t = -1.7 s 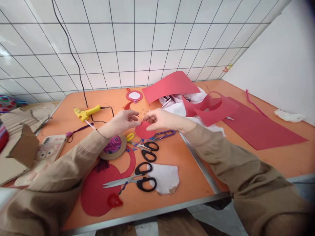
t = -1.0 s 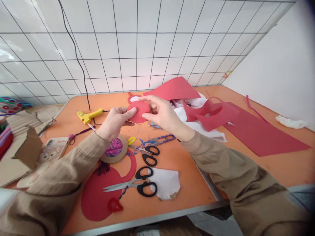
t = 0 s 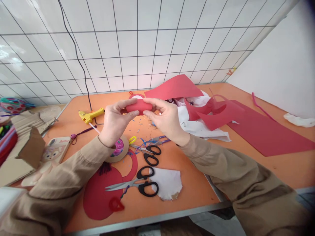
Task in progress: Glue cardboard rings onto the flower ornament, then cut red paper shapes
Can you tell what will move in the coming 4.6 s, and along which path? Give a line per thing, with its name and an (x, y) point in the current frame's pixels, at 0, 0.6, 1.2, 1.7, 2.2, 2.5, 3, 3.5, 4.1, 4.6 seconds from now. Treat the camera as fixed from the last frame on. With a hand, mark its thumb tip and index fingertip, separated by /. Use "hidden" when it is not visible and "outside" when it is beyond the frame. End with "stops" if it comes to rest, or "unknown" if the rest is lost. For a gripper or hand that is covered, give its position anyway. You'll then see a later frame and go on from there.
left hand: (141, 111)/(138, 101) (141, 110)/(138, 107) (143, 107)/(140, 110) (144, 114)/(140, 113) (144, 116)/(140, 118) (146, 116)/(142, 119) (149, 115)/(143, 117) (149, 117)/(143, 118) (147, 114)/(139, 117) (140, 102)/(139, 113)
right hand: (143, 111)/(141, 100) (142, 111)/(141, 107) (143, 111)/(140, 109) (142, 111)/(141, 116) (142, 111)/(142, 113) (141, 112)/(144, 114) (142, 110)/(149, 113) (144, 107)/(148, 111) (143, 111)/(145, 111) (144, 111)/(142, 110)

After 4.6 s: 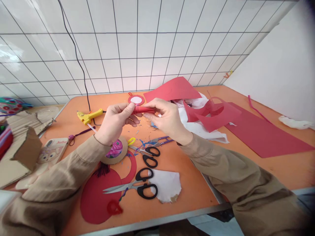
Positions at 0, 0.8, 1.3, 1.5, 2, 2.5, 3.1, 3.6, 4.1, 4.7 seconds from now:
left hand: (139, 103)/(138, 114) (144, 111)/(137, 119) (146, 117)/(140, 121) (148, 118)/(141, 120) (142, 113)/(136, 118) (145, 115)/(140, 116) (147, 117)/(145, 119) (151, 118)/(147, 121) (149, 116)/(142, 119) (151, 116)/(147, 121)
right hand: (143, 112)/(141, 111) (142, 117)/(143, 114) (138, 119)/(146, 118) (137, 119)/(146, 118) (149, 107)/(145, 104) (145, 114)/(144, 119) (143, 110)/(147, 113) stops

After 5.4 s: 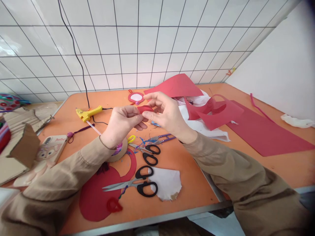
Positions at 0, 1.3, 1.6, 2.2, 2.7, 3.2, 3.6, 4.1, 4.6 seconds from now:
small red paper circle: (145, 109) (144, 110) (145, 108) (130, 98) (121, 88) (116, 89) (137, 107) (144, 114) (147, 115)
large black-handled scissors: (132, 183) (132, 183) (132, 183) (132, 183) (131, 184) (151, 119) (157, 92) (158, 97) (160, 96)
small white fabric scrap: (167, 184) (167, 184) (167, 184) (167, 184) (166, 198) (167, 177) stops
left hand: (149, 115)/(147, 117) (149, 117)/(143, 120) (148, 117)/(140, 120) (137, 101)/(137, 106) (128, 89)/(127, 99) (123, 91)/(124, 93) (142, 111)/(140, 113) (148, 117)/(140, 123) (147, 119)/(142, 124)
right hand: (141, 113)/(144, 104) (143, 110)/(148, 114) (143, 111)/(149, 112) (150, 124)/(152, 123) (150, 184)/(142, 181) (164, 142)/(146, 129) (145, 117)/(151, 106) (143, 117)/(150, 108) (146, 115)/(151, 106)

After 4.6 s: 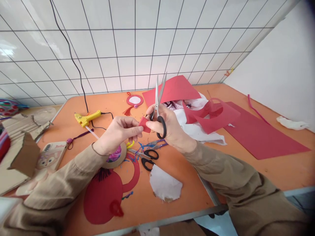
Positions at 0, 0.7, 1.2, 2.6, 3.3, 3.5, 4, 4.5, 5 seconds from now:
small red paper circle: (145, 124) (140, 120) (136, 119) (140, 125) (142, 121) (141, 119) (132, 110) (135, 115) (135, 116)
large black-handled scissors: (157, 107) (154, 109) (151, 111) (157, 110) (155, 110) (157, 109) (139, 125) stops
left hand: (145, 128)/(140, 133) (144, 121)/(137, 126) (140, 121)/(137, 123) (145, 131)/(140, 130) (145, 128)/(141, 129) (145, 124)/(138, 128) (135, 114)/(131, 124) (139, 118)/(135, 127) (140, 120)/(134, 128)
right hand: (144, 124)/(149, 115) (142, 125)/(147, 117) (140, 127)/(146, 118) (143, 122)/(148, 114) (142, 124)/(147, 116) (142, 120)/(148, 113) (133, 137)/(136, 132) (134, 136)/(134, 135) (136, 137)/(135, 139)

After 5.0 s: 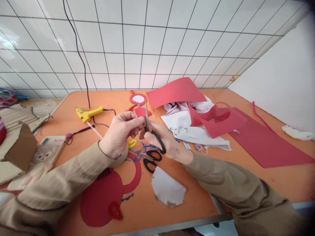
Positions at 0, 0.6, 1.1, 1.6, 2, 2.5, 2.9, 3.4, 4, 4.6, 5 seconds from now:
left hand: (147, 118)/(140, 126) (147, 117)/(140, 124) (146, 116)/(138, 125) (145, 116)/(140, 122) (140, 115)/(140, 122) (144, 115)/(141, 122) (143, 116)/(139, 123) (144, 116)/(139, 123) stops

